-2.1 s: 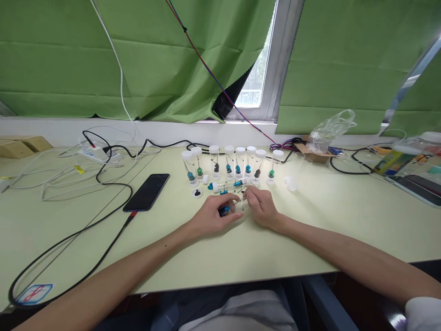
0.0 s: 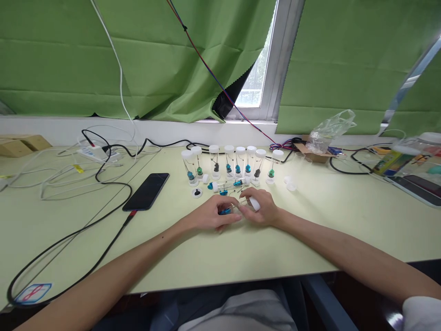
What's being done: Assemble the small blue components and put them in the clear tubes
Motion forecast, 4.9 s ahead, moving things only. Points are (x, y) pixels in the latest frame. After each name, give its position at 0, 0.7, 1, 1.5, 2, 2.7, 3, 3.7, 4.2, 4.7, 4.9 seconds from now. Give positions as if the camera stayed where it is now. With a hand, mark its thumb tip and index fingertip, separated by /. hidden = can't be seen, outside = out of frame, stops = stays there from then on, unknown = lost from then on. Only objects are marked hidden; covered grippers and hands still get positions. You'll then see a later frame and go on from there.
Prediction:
clear tube with blue component: (232, 211) (232, 210) (232, 209) (232, 209) (231, 206) (230, 205) (230, 201) (232, 205) stops
white tube cap: (254, 203) hidden hidden hidden (251, 194) (249, 192) (249, 195) (252, 198) stops
left hand: (243, 217)/(241, 218) (242, 212)/(242, 215) (242, 211)/(242, 215) (243, 211)/(241, 214) (242, 206)/(240, 212) (240, 206)/(238, 202) (237, 207)/(236, 194) (239, 211)/(241, 197) (240, 213)/(241, 201) stops
right hand: (240, 205)/(241, 201) (247, 195)/(249, 206) (247, 194)/(247, 204) (247, 194)/(246, 202) (243, 193)/(243, 187) (240, 195)/(242, 192) (238, 195)/(241, 194) (243, 192)/(248, 201) stops

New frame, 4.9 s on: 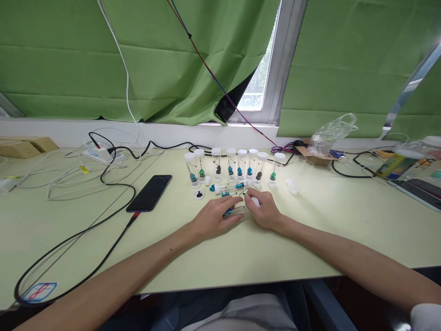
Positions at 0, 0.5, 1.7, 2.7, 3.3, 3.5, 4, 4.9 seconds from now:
clear tube with blue component: (234, 209) (235, 206) (268, 172) (232, 170) (235, 173) stops
white tube cap: (256, 201) (254, 200) (271, 153) (232, 158) stops
left hand: (242, 215)/(243, 203) (242, 213)/(243, 202) (225, 193)/(228, 183) (223, 194)/(229, 191) (226, 196)/(229, 190) (226, 196)/(230, 189) (224, 192)/(230, 186) (223, 189)/(228, 181)
right hand: (245, 196)/(252, 206) (245, 201)/(245, 197) (263, 157)/(269, 149) (228, 163)/(228, 156) (233, 166)/(230, 159) (235, 167)/(230, 158) (245, 178)/(244, 182) (233, 209)/(230, 198)

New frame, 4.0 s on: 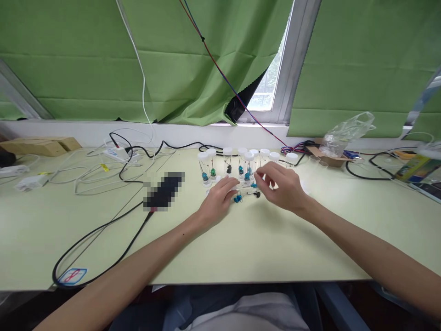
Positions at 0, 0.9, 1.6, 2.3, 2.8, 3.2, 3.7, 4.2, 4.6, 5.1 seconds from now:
black disc with metal shaft: (257, 194) (255, 194) hidden hidden hidden hidden (258, 203) stops
left hand: (235, 190)/(242, 185) (235, 187)/(239, 179) (234, 188)/(239, 180) (236, 189)/(239, 183) (236, 189)/(239, 182) (236, 189)/(239, 183) (235, 193)/(238, 185) (222, 178)/(226, 175) (224, 188)/(227, 185) (223, 188)/(226, 187)
right hand: (258, 176)/(257, 180) (244, 207)/(241, 196) (235, 204)/(231, 196) (242, 210)/(239, 202) (249, 201)/(250, 200) (253, 194)/(256, 200) (260, 185)/(260, 190) (259, 184)/(271, 195) (254, 190)/(269, 202) (257, 191)/(253, 184)

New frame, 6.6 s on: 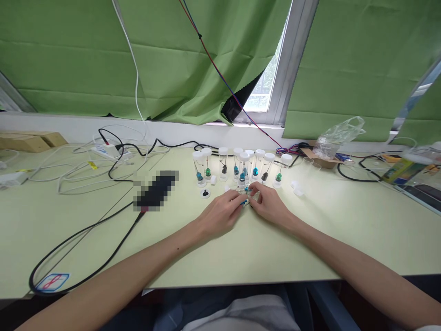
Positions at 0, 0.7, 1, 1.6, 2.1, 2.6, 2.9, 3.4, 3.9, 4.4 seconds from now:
right hand: (251, 197)/(249, 191) (254, 198)/(248, 192) (256, 197)/(250, 192) (257, 193)/(252, 190) (258, 198)/(251, 194) (258, 197)/(252, 195) (257, 199)/(251, 198) (255, 198)/(252, 202) (254, 194)/(253, 198) (254, 189)/(253, 193)

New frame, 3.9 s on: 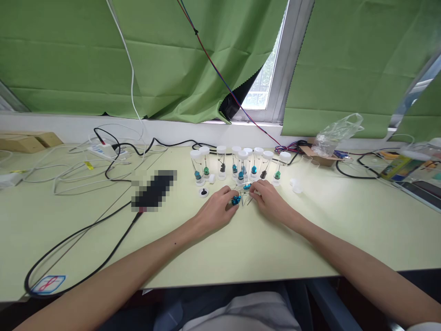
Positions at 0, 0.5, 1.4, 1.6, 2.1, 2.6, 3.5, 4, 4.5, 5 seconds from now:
left hand: (236, 204)/(241, 199) (239, 205)/(241, 198) (242, 205)/(248, 200) (242, 204)/(248, 203) (238, 198)/(241, 200) (237, 200)/(240, 202) (236, 202)/(237, 198) (235, 203)/(234, 205) (236, 198)/(236, 198) (236, 197)/(237, 196)
right hand: (253, 192)/(252, 197) (252, 187)/(252, 191) (249, 187)/(250, 193) (249, 186)/(250, 193) (244, 192)/(245, 191) (242, 198)/(243, 198) (248, 190)/(249, 194) (250, 186)/(253, 193) (253, 182)/(256, 191) (253, 183)/(256, 191)

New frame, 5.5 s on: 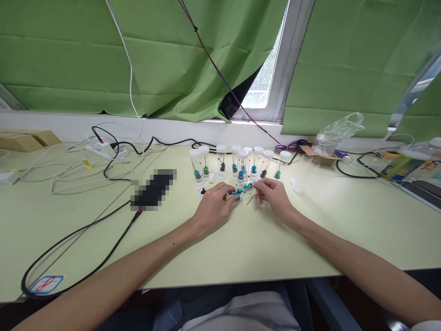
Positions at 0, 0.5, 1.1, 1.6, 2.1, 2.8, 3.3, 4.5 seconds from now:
small blue component: (237, 192) (238, 192) (239, 197) (242, 204) (240, 198) (236, 191) stops
blue component with metal shaft: (240, 191) (241, 191) (242, 197) (243, 204) (240, 197) (237, 190) stops
left hand: (237, 195)/(236, 194) (238, 195)/(238, 194) (242, 203)/(243, 194) (245, 210)/(246, 204) (243, 204)/(243, 198) (237, 196)/(238, 190) stops
right hand: (253, 182)/(256, 189) (252, 183)/(256, 190) (251, 183)/(255, 191) (248, 189)/(252, 196) (252, 186)/(251, 191) (252, 192)/(250, 194) (252, 191)/(250, 194) (251, 189)/(250, 193)

